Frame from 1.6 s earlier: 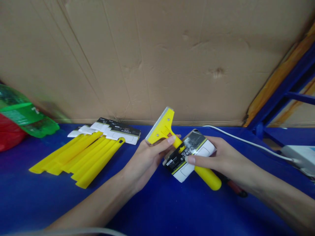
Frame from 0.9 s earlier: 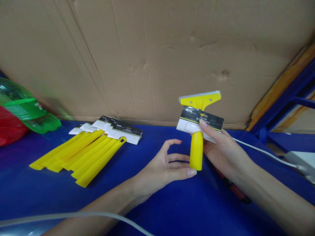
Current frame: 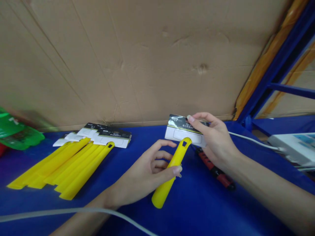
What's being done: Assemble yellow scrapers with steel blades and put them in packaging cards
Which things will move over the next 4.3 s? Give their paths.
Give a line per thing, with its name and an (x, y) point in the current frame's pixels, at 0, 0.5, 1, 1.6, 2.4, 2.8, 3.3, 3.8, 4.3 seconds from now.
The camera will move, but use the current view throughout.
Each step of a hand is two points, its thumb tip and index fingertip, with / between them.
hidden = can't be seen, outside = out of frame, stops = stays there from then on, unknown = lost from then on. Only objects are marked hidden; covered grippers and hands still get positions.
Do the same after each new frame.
yellow scraper with steel blade: (176, 161) (165, 154) (158, 155) (128, 144) (101, 168) stops
black and white packaging card: (187, 130) (182, 133) (164, 137) (117, 141) (120, 141) stops
left hand: (182, 168)/(176, 148) (174, 152)/(168, 143) (156, 155)/(166, 138) (112, 150)/(119, 139) (132, 152)/(138, 147) (157, 156)/(157, 161) stops
right hand: (185, 116)/(193, 118) (181, 127)/(185, 117) (163, 129)/(170, 124) (131, 144)/(128, 137) (163, 136)/(162, 136) (196, 137)/(214, 150) (198, 144)/(201, 149) (194, 144)/(201, 151) (195, 145)/(200, 150)

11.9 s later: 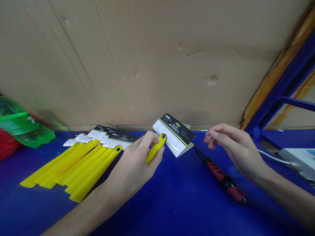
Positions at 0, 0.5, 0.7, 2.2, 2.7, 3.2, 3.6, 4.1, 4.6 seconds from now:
yellow scraper with steel blade: (156, 148) (176, 150) (177, 153) (166, 159) (167, 156) (170, 165) (172, 157) (190, 145) (233, 114)
black and white packaging card: (174, 134) (197, 144) (199, 149) (200, 155) (202, 152) (199, 159) (191, 162) (168, 155) (225, 147)
left hand: (161, 148)/(159, 145) (185, 155)/(175, 149) (186, 163)/(178, 141) unknown
right hand: (209, 130)/(208, 135) (214, 123)/(207, 120) (205, 140)/(197, 136) (203, 151)/(210, 150) (204, 147)/(209, 149) (201, 153)/(210, 154) (194, 154)/(202, 157) (215, 135)/(221, 139) (264, 117)/(268, 120)

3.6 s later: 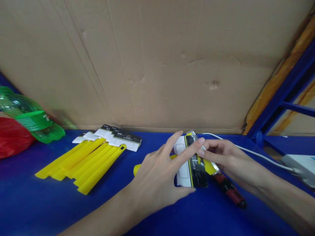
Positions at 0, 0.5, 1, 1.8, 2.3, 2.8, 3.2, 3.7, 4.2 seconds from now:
yellow scraper with steel blade: (173, 158) (193, 146) (240, 117) (179, 155) (166, 156) (153, 170) (151, 168) (151, 170) (160, 176)
black and white packaging card: (190, 162) (169, 155) (224, 150) hidden hidden (219, 152) stops
red and black screwdriver: (223, 183) (223, 183) (223, 183) (223, 183) (223, 183) (215, 164) (208, 160) (208, 160) (214, 154)
left hand: (187, 189)/(203, 141) (169, 168)/(172, 133) (235, 162)/(216, 144) (178, 165)/(179, 152) (166, 161)/(172, 152) (170, 152)/(168, 144) (164, 148)/(168, 149) (166, 149)/(168, 153) (175, 149)/(174, 156)
right hand: (193, 154)/(201, 158) (214, 138)/(221, 142) (265, 122)/(268, 125) (192, 146)/(198, 151) (190, 148)/(191, 149) (205, 161)/(202, 154) (204, 161)/(196, 156) (206, 158)/(198, 156) (211, 150)/(214, 143)

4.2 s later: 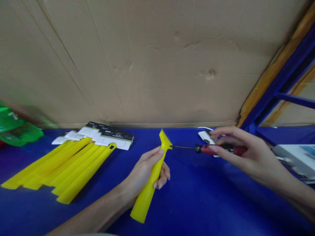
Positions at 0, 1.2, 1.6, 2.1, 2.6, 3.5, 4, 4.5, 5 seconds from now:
yellow scraper with steel blade: (153, 176) (155, 183) (154, 183) (153, 183) (152, 182) (153, 184) (157, 175) (152, 185) (152, 185)
red and black screwdriver: (211, 149) (210, 141) (211, 142) (212, 144) (212, 144) (216, 143) (222, 138) (220, 133) (216, 139)
left hand: (170, 146)/(168, 153) (172, 152)/(172, 157) (171, 153)/(173, 158) (169, 153)/(172, 161) (168, 152)/(172, 163) (171, 154)/(172, 152) (176, 165)/(166, 145) (171, 154)/(165, 141) (167, 150)/(167, 144)
right hand: (208, 145)/(210, 138) (219, 134)/(215, 130) (219, 134)/(217, 128) (219, 136)/(217, 130) (222, 131)/(218, 134) (219, 134)/(221, 130) (228, 129)/(234, 128) (229, 126)/(236, 128) (223, 129)/(227, 131)

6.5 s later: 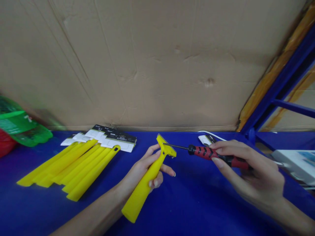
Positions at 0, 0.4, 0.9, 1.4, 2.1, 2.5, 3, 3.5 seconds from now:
yellow scraper with steel blade: (149, 177) (148, 179) (155, 188) (156, 189) (154, 189) (159, 191) stops
red and black screwdriver: (205, 152) (207, 144) (218, 141) (213, 144) (213, 143) (214, 145) (210, 144) (214, 145)
left hand: (160, 150)/(164, 145) (161, 148)/(164, 143) (171, 156)/(168, 148) (169, 153)/(164, 144) (170, 154)/(163, 143) (171, 157)/(165, 146) (170, 156)/(164, 146) (172, 158)/(165, 148)
right hand: (215, 158)/(217, 155) (216, 139)/(217, 141) (227, 141)/(231, 133) (226, 135)/(219, 138) (228, 139)/(225, 131) (233, 133)/(229, 131) (230, 132)/(223, 133) (227, 137)/(224, 129)

